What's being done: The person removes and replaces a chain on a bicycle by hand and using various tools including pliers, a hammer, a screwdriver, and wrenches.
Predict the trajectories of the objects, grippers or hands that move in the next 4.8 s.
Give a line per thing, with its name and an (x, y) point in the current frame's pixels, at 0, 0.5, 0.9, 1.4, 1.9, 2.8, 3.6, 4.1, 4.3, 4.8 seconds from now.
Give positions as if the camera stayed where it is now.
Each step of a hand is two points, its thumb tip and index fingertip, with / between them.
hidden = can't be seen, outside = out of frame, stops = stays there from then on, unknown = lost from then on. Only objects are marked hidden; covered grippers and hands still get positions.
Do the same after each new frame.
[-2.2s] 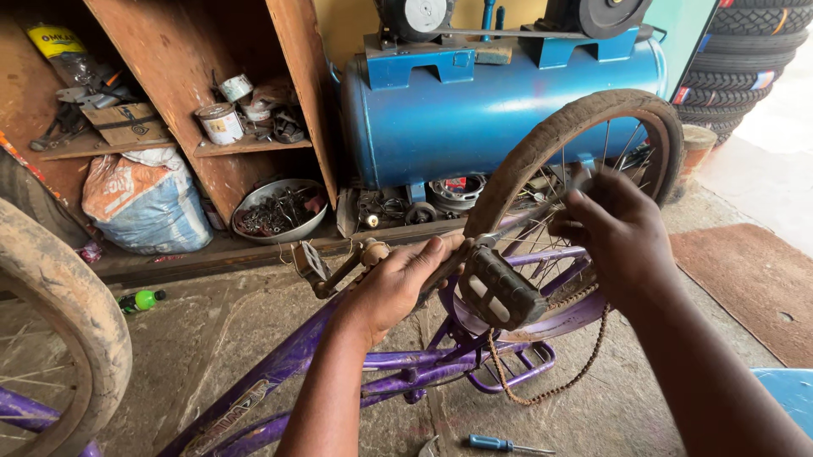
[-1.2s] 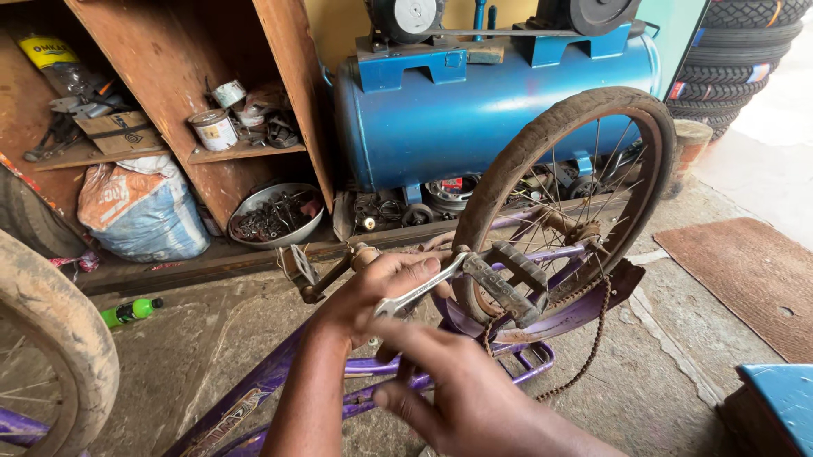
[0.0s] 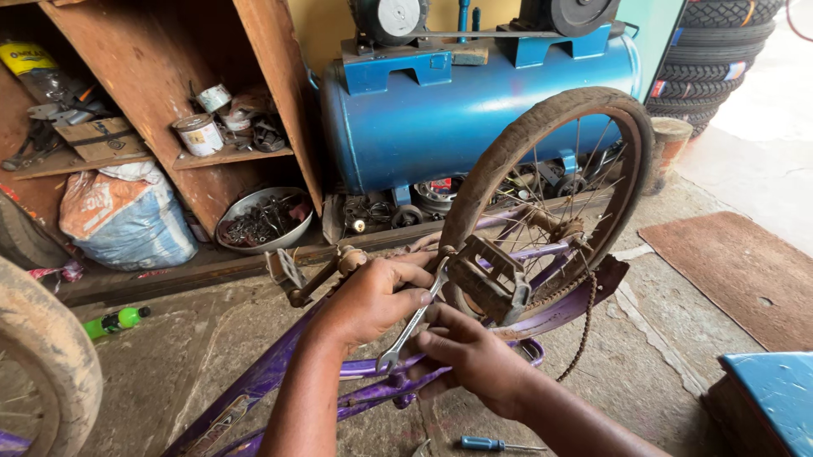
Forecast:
silver open-ended wrench: (413, 320) (458, 295) (495, 214) (419, 275) (417, 300) (507, 228) (394, 216) (403, 287) (409, 289) (450, 250)
rusty crankset with chainring: (363, 267) (356, 270) (351, 268) (358, 266) (362, 265) (352, 271) (347, 273) (352, 269) stops
left hand: (429, 296)/(435, 288) (426, 278)/(432, 274) (418, 269)/(435, 245) (382, 228)/(424, 269) (430, 293)/(431, 296) (423, 274)/(434, 247) (399, 260)/(410, 263) (390, 243)/(419, 267) (384, 233)/(412, 292) (432, 279)/(441, 253)
right hand: (415, 340)/(411, 344) (468, 342)/(469, 339) (526, 191)/(527, 172) (368, 358)/(353, 312) (407, 323)/(400, 344) (539, 218)/(534, 220) (387, 239)/(368, 214) (361, 337)/(348, 328) (371, 341)/(356, 327) (511, 316)/(503, 321)

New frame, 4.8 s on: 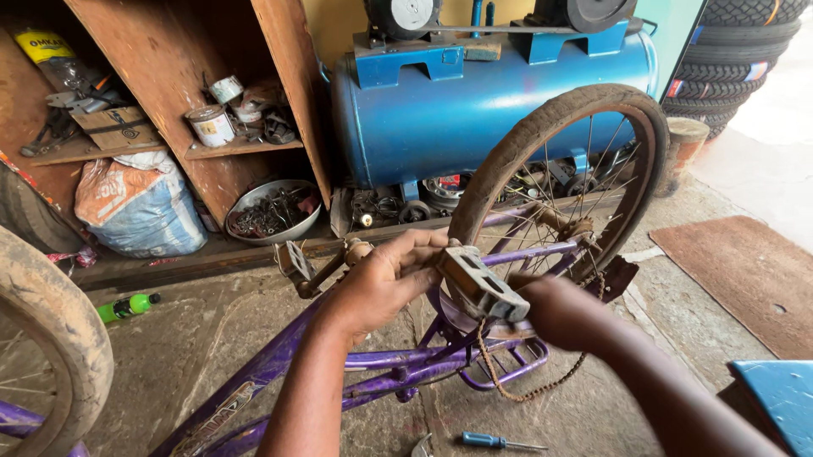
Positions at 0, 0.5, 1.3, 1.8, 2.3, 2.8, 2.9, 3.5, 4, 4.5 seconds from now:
silver open-ended wrench: (460, 247) (500, 212) (441, 295) (514, 245) (504, 189) (391, 284) (392, 283) (401, 310) (522, 242) (471, 179)
rusty crankset with chainring: (368, 261) (367, 264) (382, 276) (374, 281) (373, 281) (362, 276) (355, 269) stops
left hand: (441, 275)/(451, 250) (438, 291)/(448, 260) (412, 243)/(443, 253) (458, 286)/(464, 236) (464, 289)/(456, 233) (435, 270)/(450, 250) (400, 237)/(432, 242) (423, 274)/(426, 260) (434, 263)/(441, 221) (431, 267)/(431, 218)
right hand: (519, 315)/(511, 320) (518, 193)/(526, 146) (399, 365)/(409, 362) (509, 275)/(504, 261) (504, 210)/(498, 192) (382, 323)/(380, 292) (372, 330)/(365, 300) (381, 354)/(375, 348) (524, 251)/(525, 243) (483, 168)/(478, 120)

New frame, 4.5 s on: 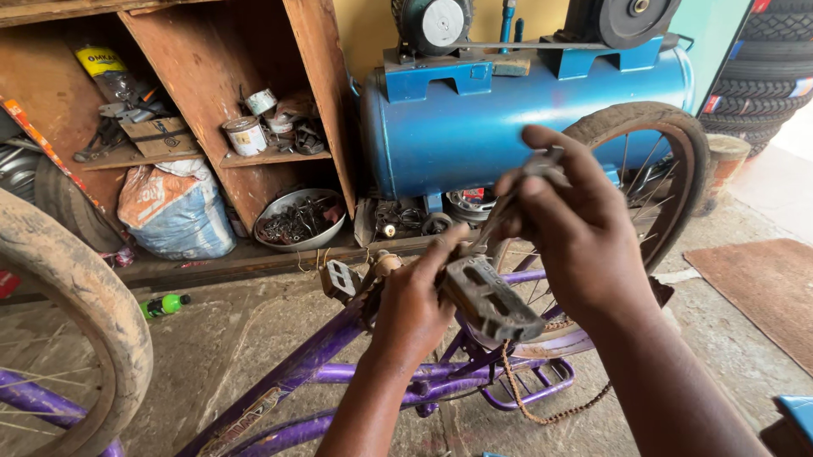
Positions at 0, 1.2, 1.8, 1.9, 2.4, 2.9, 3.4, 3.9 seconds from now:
silver open-ended wrench: (511, 197) (617, 129) (549, 203) (530, 234) (544, 219) (512, 220) (468, 164) (435, 147)
rusty crankset with chainring: (391, 282) (419, 299) (419, 299) (419, 299) (406, 302) (412, 297) (380, 294) (392, 284)
left hand: (461, 282)/(464, 232) (422, 239)/(430, 220) (389, 231)/(402, 225) (391, 233)/(402, 228) (368, 268)/(358, 236) (380, 327)/(368, 325) (377, 340)/(348, 235) (384, 340)/(363, 232)
right hand: (524, 186)/(520, 137) (656, 180)/(650, 187) (590, 223)/(571, 225) (590, 226)/(572, 227) (598, 233)/(581, 221) (556, 219)/(554, 208) (498, 127)/(505, 120) (462, 111)/(464, 110)

